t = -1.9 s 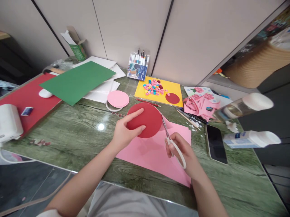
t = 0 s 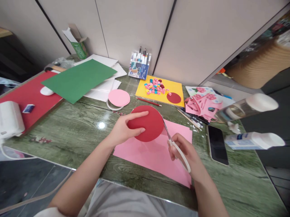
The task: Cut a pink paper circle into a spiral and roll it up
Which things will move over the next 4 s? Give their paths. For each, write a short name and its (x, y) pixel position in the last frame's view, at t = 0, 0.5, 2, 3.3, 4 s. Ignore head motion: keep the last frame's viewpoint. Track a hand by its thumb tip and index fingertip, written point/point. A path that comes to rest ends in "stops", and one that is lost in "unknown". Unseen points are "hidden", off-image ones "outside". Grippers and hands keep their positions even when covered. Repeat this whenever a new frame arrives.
white-handled scissors: (173, 143) (173, 142) (174, 145) (178, 132) (188, 141)
red paper circle: (146, 123) (146, 123) (146, 127) (148, 139) (123, 103)
pink paper offcut: (161, 137) (161, 140) (166, 122) (159, 116) (145, 122)
left hand: (145, 129)/(146, 111) (145, 129)/(146, 111) (143, 133)/(148, 117) (140, 144)/(144, 124) (122, 107)/(117, 93)
right hand: (169, 144)/(172, 149) (168, 145)/(172, 149) (169, 145)/(174, 150) (175, 134)/(179, 135) (159, 128)/(153, 119)

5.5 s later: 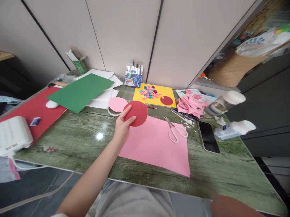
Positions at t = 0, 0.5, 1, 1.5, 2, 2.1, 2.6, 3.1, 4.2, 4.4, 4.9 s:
red paper circle: (136, 113) (147, 120) (154, 118) (152, 120) (153, 119) (153, 119) (153, 118) (152, 119) (150, 121) (149, 125) (160, 114)
pink paper circle: hidden hidden hidden hidden (144, 124) (145, 125) hidden hidden (142, 124) (137, 122) (146, 125)
left hand: (136, 116)/(130, 105) (146, 125)/(144, 111) (143, 120)/(142, 112) (143, 120)/(145, 116) (144, 121)/(141, 114) (143, 121)/(139, 116) (144, 120)/(141, 118) (143, 120)/(141, 118) (144, 123)/(142, 114) (145, 127)/(141, 112) (142, 126)/(141, 113)

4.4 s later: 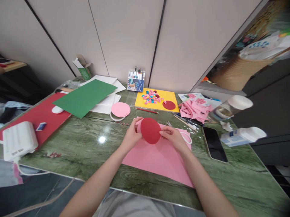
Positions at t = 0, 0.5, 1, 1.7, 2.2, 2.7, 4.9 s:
red paper circle: (151, 131) (163, 120) (172, 101) (166, 90) (165, 97) (169, 96) (169, 96)
pink paper circle: (140, 128) (148, 131) (149, 132) (149, 132) (150, 133) (150, 133) (158, 139)
left hand: (147, 133)/(143, 118) (144, 132)/(144, 119) (144, 133)/(145, 120) (144, 133)/(145, 120) (145, 134)/(146, 120) (145, 134)/(146, 121) (152, 140)/(153, 125)
right hand: (159, 132)/(160, 132) (174, 125)/(175, 127) (180, 102)/(180, 100) (171, 92)/(170, 90) (174, 98)/(171, 97) (169, 105)/(164, 103) unknown

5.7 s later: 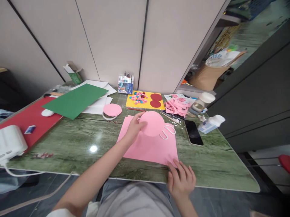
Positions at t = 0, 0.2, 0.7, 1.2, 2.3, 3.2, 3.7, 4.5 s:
white-handled scissors: (166, 130) (166, 130) (162, 130) (164, 122) (168, 122) stops
pink paper circle: (152, 124) (151, 118) (147, 119) (148, 129) (152, 124) stops
pink paper circle: hidden hidden hidden hidden hidden hidden (145, 123) (148, 131)
left hand: (147, 124)/(146, 113) (146, 118)/(143, 108) (143, 116)/(142, 108) (146, 124)/(148, 117) (144, 117)/(145, 116) (144, 116)/(147, 115) (145, 117)/(147, 116) (145, 118)/(147, 123)
right hand: (170, 172)/(168, 163) (170, 170)/(168, 164) (162, 130)/(166, 131) (159, 124)/(162, 123) stops

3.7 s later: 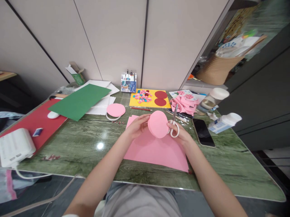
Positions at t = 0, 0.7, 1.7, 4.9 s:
pink paper circle: (159, 124) (157, 125) (162, 122) (153, 117)
pink paper circle: (150, 124) (153, 131) (119, 109) (117, 109)
left hand: (150, 118)/(152, 115) (150, 118)/(152, 123) (127, 111)/(117, 107) (149, 118)/(149, 117)
right hand: (167, 124)/(168, 125) (165, 124)/(168, 125) (168, 121)/(174, 122) unknown

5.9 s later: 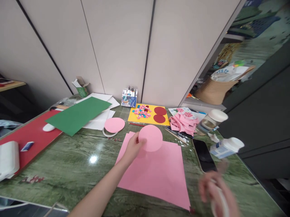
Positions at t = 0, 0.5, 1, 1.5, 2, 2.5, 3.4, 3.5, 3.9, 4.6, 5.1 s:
white-handled scissors: (217, 190) (172, 160) (172, 161) stops
pink paper circle: (150, 138) (149, 136) (153, 140) (153, 141) (153, 141) (154, 142) (153, 142) (154, 143) stops
right hand: (190, 174)/(187, 176) (165, 157)/(167, 164) (165, 159)/(166, 164) stops

